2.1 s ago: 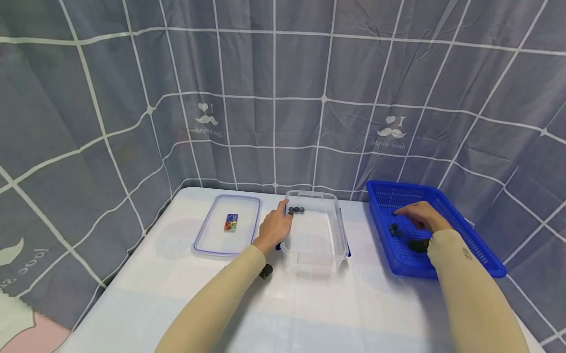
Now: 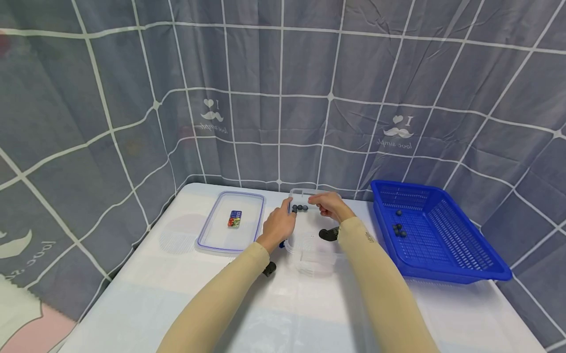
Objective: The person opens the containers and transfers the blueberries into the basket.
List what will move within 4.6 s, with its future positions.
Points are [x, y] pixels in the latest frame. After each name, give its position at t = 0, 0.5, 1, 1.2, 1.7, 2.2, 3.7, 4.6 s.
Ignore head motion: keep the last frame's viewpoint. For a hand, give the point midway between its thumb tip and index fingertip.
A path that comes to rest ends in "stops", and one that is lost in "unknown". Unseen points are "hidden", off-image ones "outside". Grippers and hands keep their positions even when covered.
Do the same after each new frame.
blueberry: [305, 209] [305, 209] [305, 209] [305, 211] [305, 213] [305, 208] [343, 186] [389, 200]
right hand: [306, 200] [305, 205] [303, 208] [303, 210] [303, 212] [304, 208] [341, 186] [387, 201]

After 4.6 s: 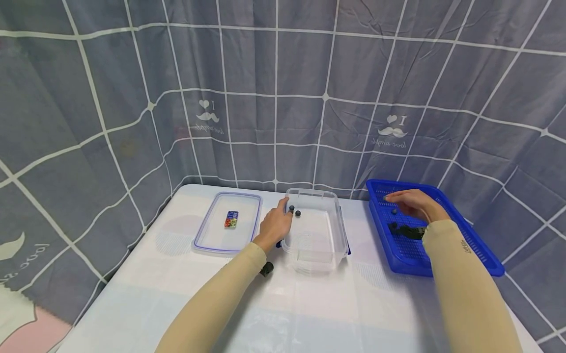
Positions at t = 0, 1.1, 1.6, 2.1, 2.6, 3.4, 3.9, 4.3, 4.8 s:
blueberry: [385, 198] hidden hidden hidden hidden [415, 245] stops
right hand: [383, 199] [402, 222] [378, 205] [355, 190] [330, 190] [303, 199] [298, 205] [297, 208] [297, 211]

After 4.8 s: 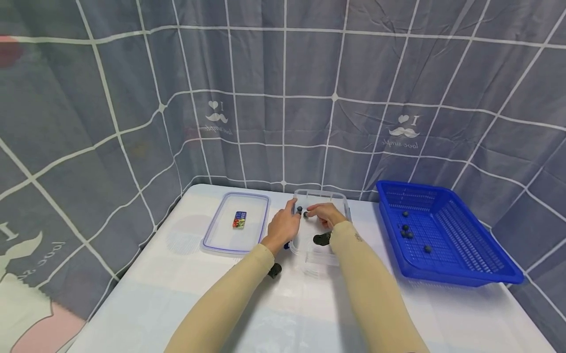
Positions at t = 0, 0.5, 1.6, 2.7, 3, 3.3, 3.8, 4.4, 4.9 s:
blueberry: [306, 215] [306, 215] [308, 202] [348, 187] [365, 190] [382, 192] [402, 209] [411, 225] hidden
right hand: [305, 213] [304, 214] [306, 201] [347, 187] [364, 189] [381, 192] [400, 209] [415, 226] [411, 219]

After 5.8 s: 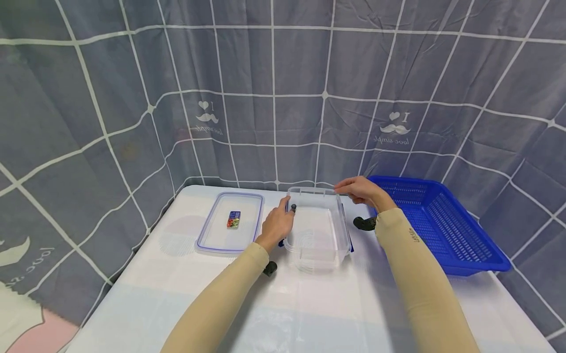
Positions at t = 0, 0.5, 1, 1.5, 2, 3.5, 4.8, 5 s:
blueberry: [294, 209] [294, 209] [294, 209] [294, 209] [294, 212] [298, 201] [358, 184] [371, 187]
right hand: [332, 189] [307, 195] [296, 205] [291, 210] [291, 211] [297, 202] [357, 185] [370, 188]

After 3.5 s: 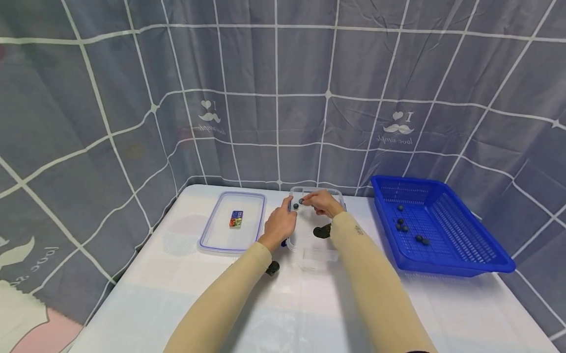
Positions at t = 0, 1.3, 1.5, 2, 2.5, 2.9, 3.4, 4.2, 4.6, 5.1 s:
blueberry: [301, 201] [361, 184] [374, 187] [395, 201] [405, 222] [405, 228] [412, 245] stops
right hand: [299, 202] [360, 185] [373, 188] [396, 202] [406, 224] [407, 226] [390, 201] [341, 188] [321, 191] [307, 196]

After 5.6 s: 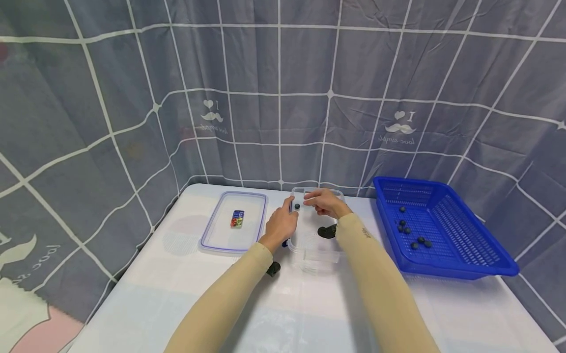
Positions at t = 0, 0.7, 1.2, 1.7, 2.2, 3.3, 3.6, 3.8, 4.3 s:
blueberry: [297, 206] [297, 206] [295, 209] [296, 209] [305, 202] [350, 185] [370, 188] [382, 192] [403, 210]
right hand: [301, 201] [296, 207] [294, 209] [294, 210] [303, 203] [350, 186] [370, 188] [382, 192] [401, 211]

